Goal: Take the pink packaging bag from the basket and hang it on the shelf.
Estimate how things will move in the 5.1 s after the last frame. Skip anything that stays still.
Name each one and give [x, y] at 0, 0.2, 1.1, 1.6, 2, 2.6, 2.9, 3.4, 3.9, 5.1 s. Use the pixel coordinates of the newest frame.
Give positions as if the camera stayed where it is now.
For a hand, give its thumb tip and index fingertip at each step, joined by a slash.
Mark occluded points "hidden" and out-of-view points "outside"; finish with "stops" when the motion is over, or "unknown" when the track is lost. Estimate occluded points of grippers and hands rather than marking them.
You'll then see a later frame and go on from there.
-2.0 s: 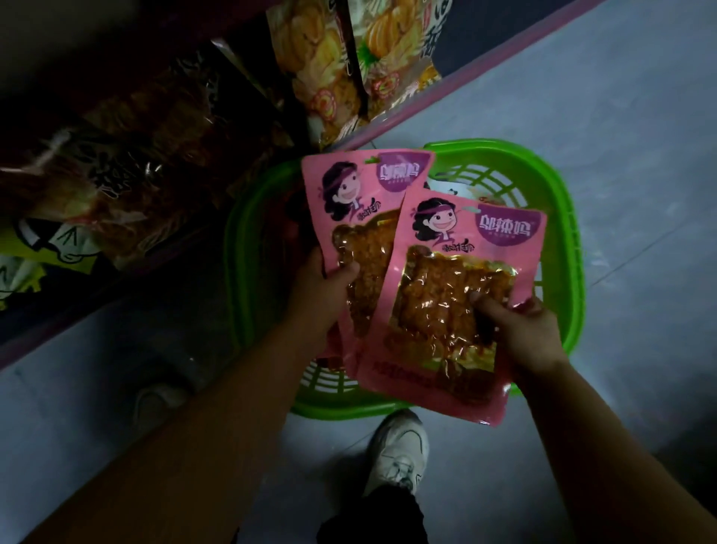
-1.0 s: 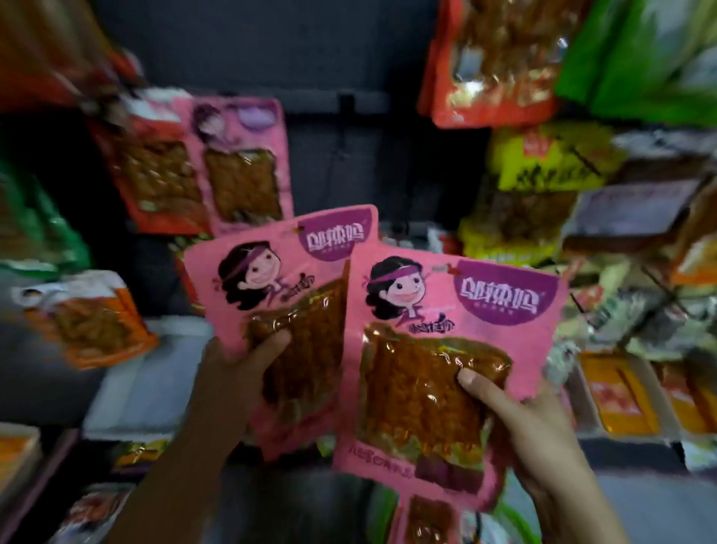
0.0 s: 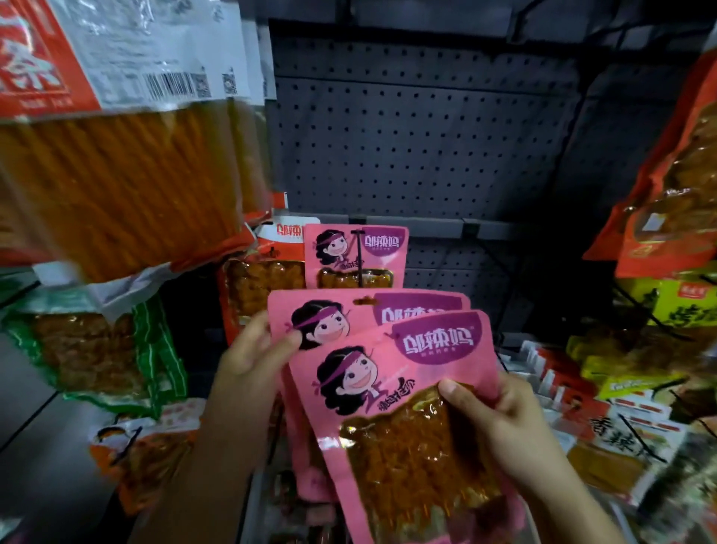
pink snack bag: [358, 387] [363, 398] [373, 391] [359, 354] [357, 311] [357, 289] [358, 282] stops
pink snack bag: [409, 437] [405, 437] [407, 431] [387, 397] [381, 344] [385, 341] [390, 374] [383, 413] [368, 392] [360, 306]
left hand: [308, 336]/[307, 309] [336, 317]/[319, 271] [350, 309]/[350, 309] [309, 297]/[313, 295] [319, 255]/[307, 270] [318, 245]/[301, 248] [349, 289]/[322, 276] [356, 354]/[350, 336] [327, 318]/[332, 312] [321, 284]/[313, 285]
right hand: [432, 381]/[436, 389] [431, 386]/[420, 379] [427, 376]/[421, 375] [408, 343]/[409, 344] [400, 294]/[403, 298] [400, 290]/[407, 291] [409, 317]/[410, 313] [429, 332]/[424, 345] [409, 300]/[402, 312] [399, 265]/[399, 278]

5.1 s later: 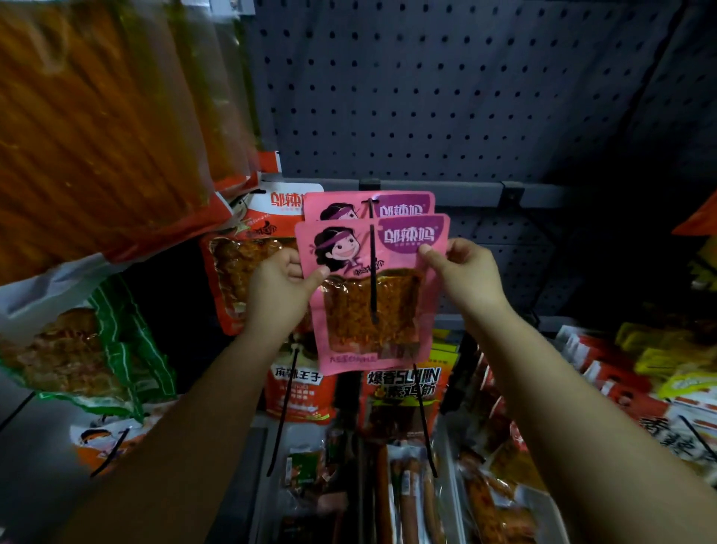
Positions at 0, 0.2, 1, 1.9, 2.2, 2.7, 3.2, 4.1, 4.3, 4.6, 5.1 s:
pink snack bag: [373, 294] [371, 277] [370, 271] hidden hidden hidden hidden [370, 267] stops
pink snack bag: hidden hidden hidden outside outside outside outside outside outside outside [358, 542]
left hand: [327, 267]/[316, 269] [327, 245]/[314, 245] [323, 299]/[314, 301] outside outside outside outside outside outside outside/[429, 484] [300, 397]/[312, 397]
right hand: [422, 242]/[423, 259] [416, 227]/[420, 241] [412, 313]/[420, 325] outside outside outside outside outside outside [650, 516]/[593, 500] [478, 455]/[455, 443]

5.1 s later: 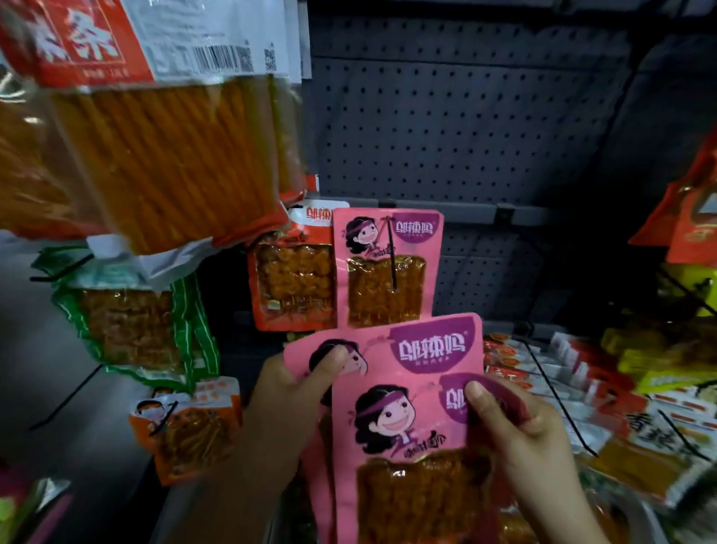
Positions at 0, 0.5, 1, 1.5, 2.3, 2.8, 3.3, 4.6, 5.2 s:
pink snack bag: [387, 432] [390, 377] [389, 371] [388, 324] [383, 277] [382, 268] [382, 268] [382, 268] hidden
pink snack bag: [414, 477] [411, 429] [405, 418] [404, 367] [410, 346] [398, 372] [390, 355] [389, 291] [382, 283]
left hand: [342, 346]/[353, 340] [357, 290]/[364, 291] [365, 288]/[373, 290] [343, 268]/[341, 267] [349, 230]/[332, 234] [372, 303]/[377, 299] [355, 306]/[364, 295] [347, 260]/[342, 252] [347, 269]/[340, 264]
right hand: [471, 388]/[454, 377] [474, 330]/[457, 325] [461, 332]/[448, 326] [449, 290]/[436, 297] [441, 263]/[445, 270] [438, 299]/[436, 305] [444, 303]/[439, 304] [428, 253]/[428, 252] [417, 282]/[431, 288]

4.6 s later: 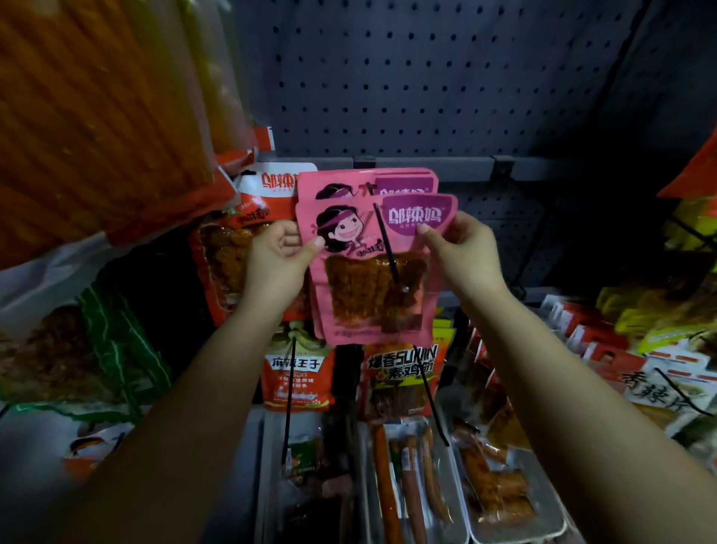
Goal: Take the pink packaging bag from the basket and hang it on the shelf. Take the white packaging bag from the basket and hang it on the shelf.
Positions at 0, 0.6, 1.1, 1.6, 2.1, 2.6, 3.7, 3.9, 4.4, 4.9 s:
pink snack bag: [375, 273] [365, 262] [363, 258] [356, 259] stops
white and orange snack bag: hidden hidden hidden outside outside outside outside outside [705, 462] [583, 415]
white and orange snack bag: hidden hidden hidden outside outside outside outside outside outside [620, 466]
left hand: [321, 238]/[313, 230] [321, 248]/[312, 243] [322, 293]/[302, 292] outside outside outside outside outside outside [580, 354]/[613, 313]
right hand: [421, 223]/[420, 221] [405, 257]/[421, 262] [418, 327]/[429, 329] outside outside outside outside outside outside outside

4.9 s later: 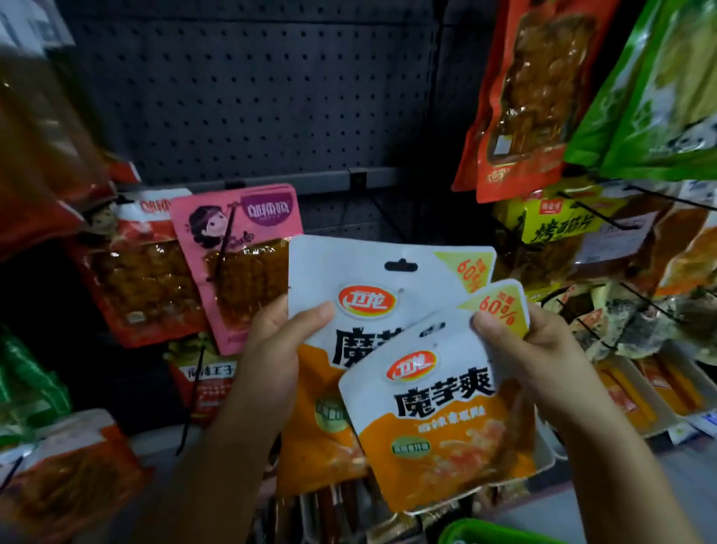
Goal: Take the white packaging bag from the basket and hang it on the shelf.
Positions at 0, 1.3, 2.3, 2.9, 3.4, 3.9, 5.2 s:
white and orange snack bag: [375, 359] [395, 303] [355, 238] [366, 224] [366, 224] [366, 224] hidden
white and orange snack bag: [443, 402] [421, 336] [390, 272] [414, 315] [415, 323] [406, 318] [355, 245]
left hand: [331, 308]/[345, 276] [348, 257]/[349, 248] [324, 196]/[310, 210] [374, 247]/[364, 237] [390, 261]/[391, 250] [382, 254]/[387, 246] [321, 206]/[308, 208]
right hand: [465, 318]/[463, 328] [450, 260]/[447, 271] [399, 207]/[403, 224] [438, 240]/[430, 247] [461, 245]/[460, 252] [448, 243]/[437, 246] [395, 192]/[397, 202]

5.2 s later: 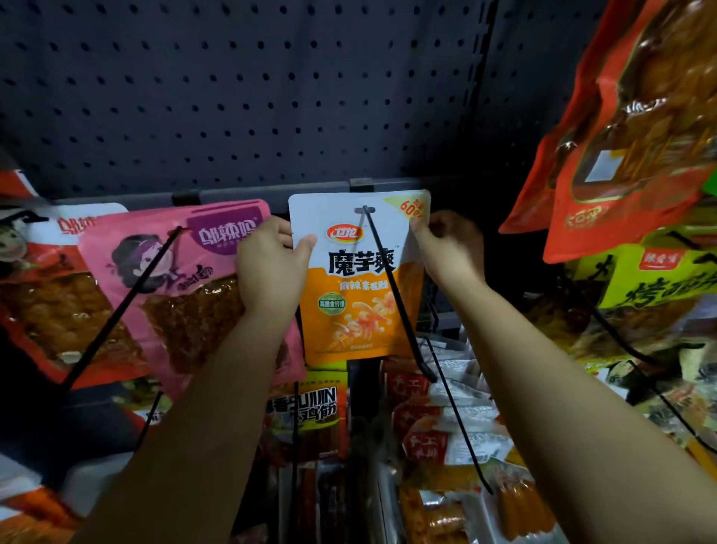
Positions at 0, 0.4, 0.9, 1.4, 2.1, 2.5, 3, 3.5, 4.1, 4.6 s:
white and orange snack bag: hidden hidden outside outside outside outside outside outside outside [401, 450]
white and orange snack bag: hidden hidden outside outside outside outside outside outside [470, 516] [443, 474]
left hand: [308, 231]/[292, 230] [307, 263]/[292, 235] [504, 511]/[522, 520] outside outside outside outside [463, 522]/[456, 455] [324, 401]/[339, 382] [336, 369]/[342, 355]
right hand: [415, 212]/[417, 224] [412, 236]/[431, 232] [576, 519]/[574, 523] outside outside outside outside [686, 532]/[684, 494] [527, 358]/[524, 398] [483, 340]/[483, 362]

